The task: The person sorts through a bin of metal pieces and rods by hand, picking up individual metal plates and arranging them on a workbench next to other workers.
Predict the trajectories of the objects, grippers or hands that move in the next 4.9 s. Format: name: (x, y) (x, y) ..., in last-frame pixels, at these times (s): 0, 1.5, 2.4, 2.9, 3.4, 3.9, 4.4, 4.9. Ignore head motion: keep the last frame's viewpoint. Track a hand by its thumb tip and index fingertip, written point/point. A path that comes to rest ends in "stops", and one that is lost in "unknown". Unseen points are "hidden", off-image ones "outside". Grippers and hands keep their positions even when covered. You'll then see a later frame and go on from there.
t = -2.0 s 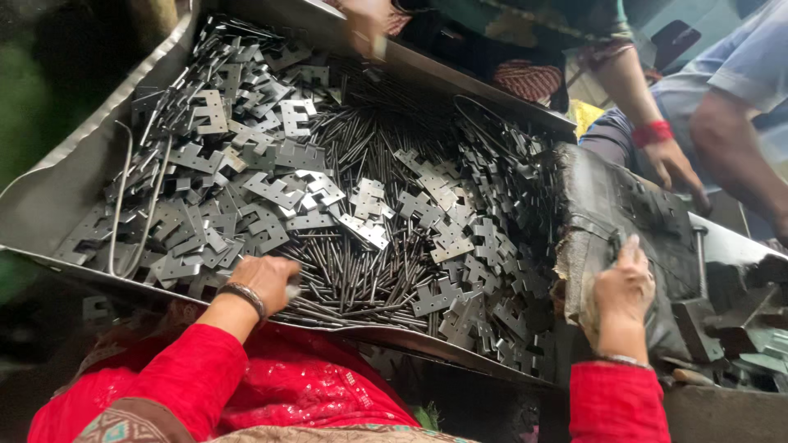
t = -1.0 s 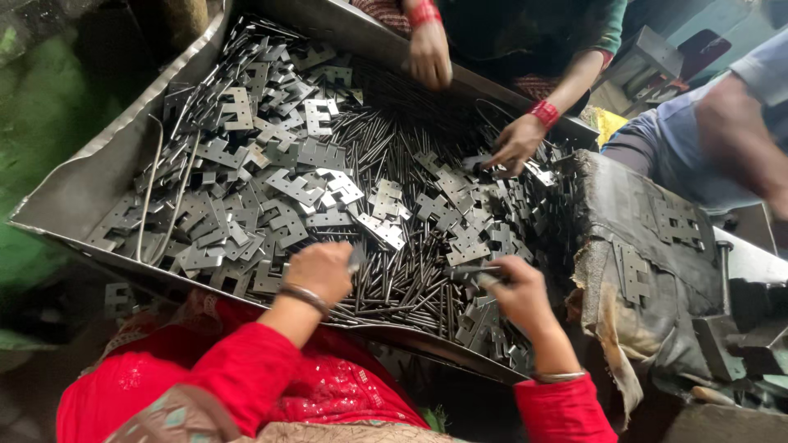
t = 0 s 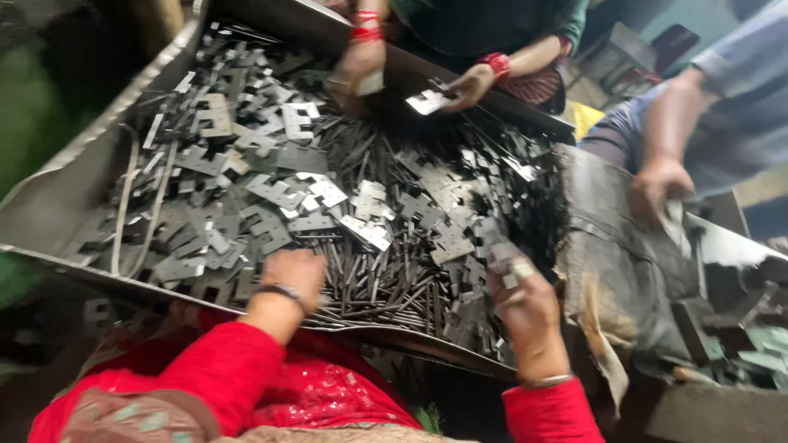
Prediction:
notched metal hinge plate: hidden (252, 226) (422, 251) (583, 282) (628, 253) hidden hidden hidden
notched metal hinge plate: hidden (470, 257) (426, 265) (579, 290) (629, 257) hidden hidden hidden
notched metal hinge plate: hidden hidden hidden hidden hidden (313, 234) (340, 274) (332, 229)
notched metal hinge plate: hidden hidden hidden hidden hidden hidden (428, 248) (433, 295)
left hand: (342, 297)/(333, 269) (281, 220)/(279, 214) (245, 266)/(235, 203) (190, 239)/(195, 223) (318, 242)/(323, 222) (321, 254)/(292, 218) (328, 270)/(333, 259) (348, 259)/(361, 230)
right hand: (516, 261)/(506, 246) (488, 270)/(474, 234) (435, 269)/(430, 247) (577, 273)/(585, 252) (524, 244)/(532, 223) (448, 257)/(455, 242) (418, 275)/(437, 255) (446, 305)/(438, 293)

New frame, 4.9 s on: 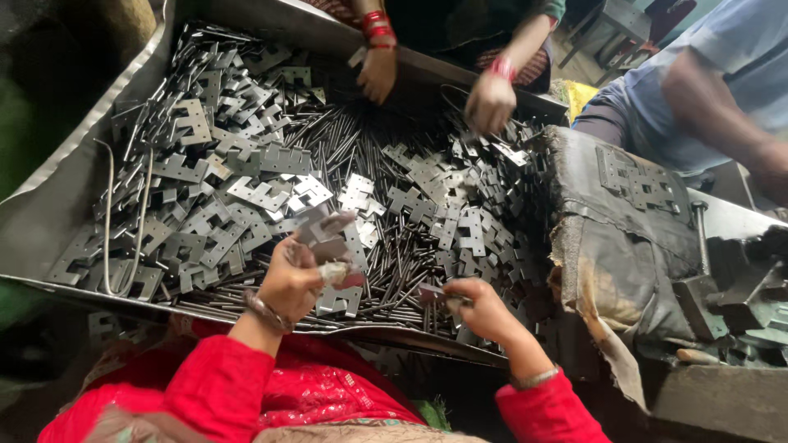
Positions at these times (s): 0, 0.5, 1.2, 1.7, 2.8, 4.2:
notched metal hinge plate: (323, 236) (402, 300) (403, 309) (590, 242) (644, 262) hidden
notched metal hinge plate: (435, 297) (472, 294) (411, 313) (592, 250) (646, 267) hidden
notched metal hinge plate: hidden hidden hidden hidden (384, 276) (636, 246)
notched metal hinge plate: hidden hidden hidden hidden (490, 263) (638, 250)
left hand: (342, 265)/(354, 236) (384, 304)/(388, 299) (383, 271)/(413, 280) (334, 301)/(313, 265) (387, 286)/(391, 270) (367, 282)/(357, 215)
right hand: (448, 306)/(441, 294) (482, 299)/(477, 285) (417, 327)/(402, 295) (597, 260)/(605, 232) (492, 260)/(483, 244) (642, 272)/(660, 239)

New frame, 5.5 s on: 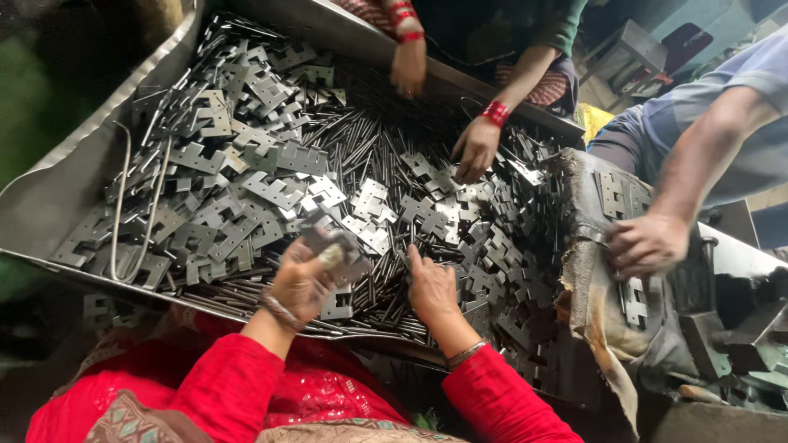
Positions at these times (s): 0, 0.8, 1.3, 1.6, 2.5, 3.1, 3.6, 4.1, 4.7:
notched metal hinge plate: (335, 246) (297, 264) (383, 307) (462, 281) (638, 288) (638, 288) (638, 288) (638, 288) hidden
notched metal hinge plate: hidden (417, 283) (388, 316) (462, 292) (641, 292) (641, 292) (641, 292) (641, 292) hidden
notched metal hinge plate: hidden hidden hidden hidden (285, 222) (323, 277) (382, 296) (580, 287) (612, 273)
notched metal hinge plate: hidden hidden hidden hidden (470, 273) (451, 303) (389, 301) (581, 295) (614, 279)
left hand: (337, 253)/(334, 237) (294, 237)/(303, 228) (381, 273)/(396, 283) (392, 299)/(376, 273) (299, 237)/(291, 212) (311, 284)/(319, 278) (367, 268)/(386, 266) (361, 321)/(354, 298) (363, 251)/(370, 247)
right hand: (416, 278)/(413, 245) (421, 296)/(422, 273) (387, 328)/(388, 292) (467, 293)/(466, 266) (467, 279)/(477, 264) (483, 292)/(478, 278) (412, 315)/(405, 284) (577, 295)/(582, 269) (596, 291)/(598, 276)

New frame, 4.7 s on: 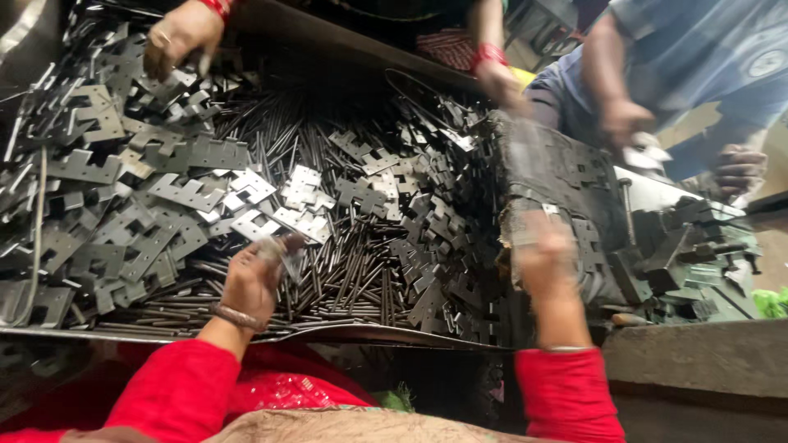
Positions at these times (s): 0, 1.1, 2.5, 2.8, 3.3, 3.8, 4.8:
notched metal hinge plate: (529, 230) (553, 240) hidden hidden hidden hidden hidden
notched metal hinge plate: (532, 235) (556, 243) hidden hidden hidden hidden hidden
notched metal hinge plate: (287, 258) (303, 280) (314, 319) (428, 243) (550, 232) stops
notched metal hinge plate: hidden (423, 266) (322, 325) (429, 252) (553, 236) stops
notched metal hinge plate: hidden hidden hidden hidden hidden (244, 287) (275, 278)
left hand: (288, 256)/(297, 251) (296, 284)/(289, 287) (305, 278)/(333, 280) (309, 302)/(292, 282) (250, 315)/(240, 299) (252, 293)/(243, 273) (281, 281)/(279, 278)
right hand: (526, 248)/(526, 234) (449, 272)/(450, 269) (336, 338)/(315, 305) (442, 274)/(432, 247) (550, 246)/(554, 221) (396, 241)/(405, 231) (412, 267)/(411, 253)

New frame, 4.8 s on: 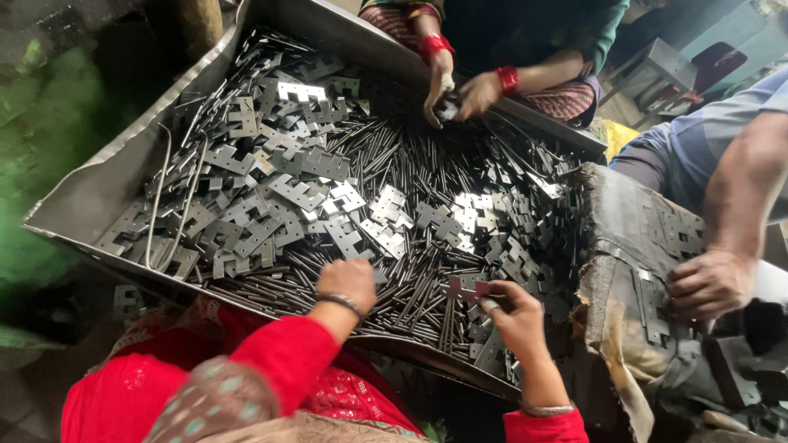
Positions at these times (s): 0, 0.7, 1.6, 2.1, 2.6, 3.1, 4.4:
notched metal hinge plate: (373, 273) (423, 297) (718, 301) (677, 309) (677, 309) (677, 309) hidden
notched metal hinge plate: (468, 289) (429, 305) (719, 306) (681, 312) (681, 312) (681, 312) hidden
notched metal hinge plate: hidden hidden hidden (339, 252) (365, 287) (351, 265) (460, 281)
left hand: (362, 281)/(360, 278) (395, 280)/(413, 286) (374, 280)/(367, 266) (347, 253)/(352, 245) (350, 297)/(348, 290) (366, 277)/(372, 274) (329, 255)/(328, 183)
right hand: (486, 300)/(488, 285) (419, 317)/(414, 279) (701, 322)/(715, 296) (482, 324)/(479, 274) (479, 289)/(478, 278) (483, 302)/(483, 294) (471, 305)/(467, 279)

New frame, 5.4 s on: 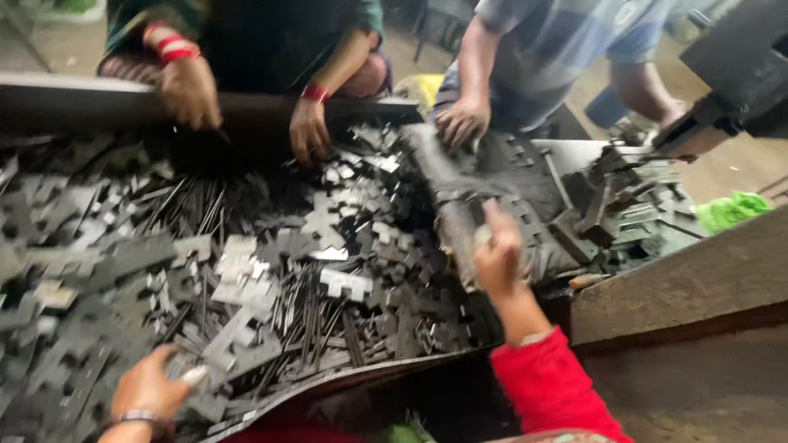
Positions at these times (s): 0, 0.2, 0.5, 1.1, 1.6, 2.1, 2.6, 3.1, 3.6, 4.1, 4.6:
notched metal hinge plate: (468, 224) (482, 201) (480, 217) (480, 217) hidden hidden hidden hidden hidden hidden hidden
notched metal hinge plate: (470, 230) (484, 204) (484, 218) (484, 218) hidden hidden hidden hidden hidden hidden hidden
notched metal hinge plate: hidden hidden (163, 376) (316, 327) (312, 335) (276, 355) (482, 190) (476, 215) (476, 215) hidden hidden
notched metal hinge plate: (346, 284) (346, 284) (346, 284) (326, 279) (381, 280) (292, 356) (486, 192) (479, 217) (479, 217) hidden hidden
notched metal hinge plate: hidden hidden hidden hidden hidden hidden (235, 328) (235, 302) (265, 317) (236, 307) (221, 375)
notched metal hinge plate: hidden hidden hidden hidden hidden hidden hidden (350, 287) (358, 287) (377, 268) (344, 317)
left hand: (202, 375)/(180, 351) (194, 376)/(167, 349) (138, 361)/(142, 342) (310, 340)/(307, 317) (309, 344)/(309, 333) (277, 329)/(296, 322) (218, 347)/(206, 333) (218, 330)/(212, 317) (263, 330)/(250, 322) (228, 329)/(224, 317) (255, 359)/(253, 338)
right hand: (483, 234)/(488, 206) (491, 212)/(492, 182) (384, 266)/(358, 249) (334, 299)/(329, 272) (382, 279)/(376, 270) (314, 354)/(280, 322) (481, 215)/(478, 182) (353, 294)/(337, 267) (361, 289)/(349, 280) (399, 280)/(392, 275) (355, 322)/(337, 288)

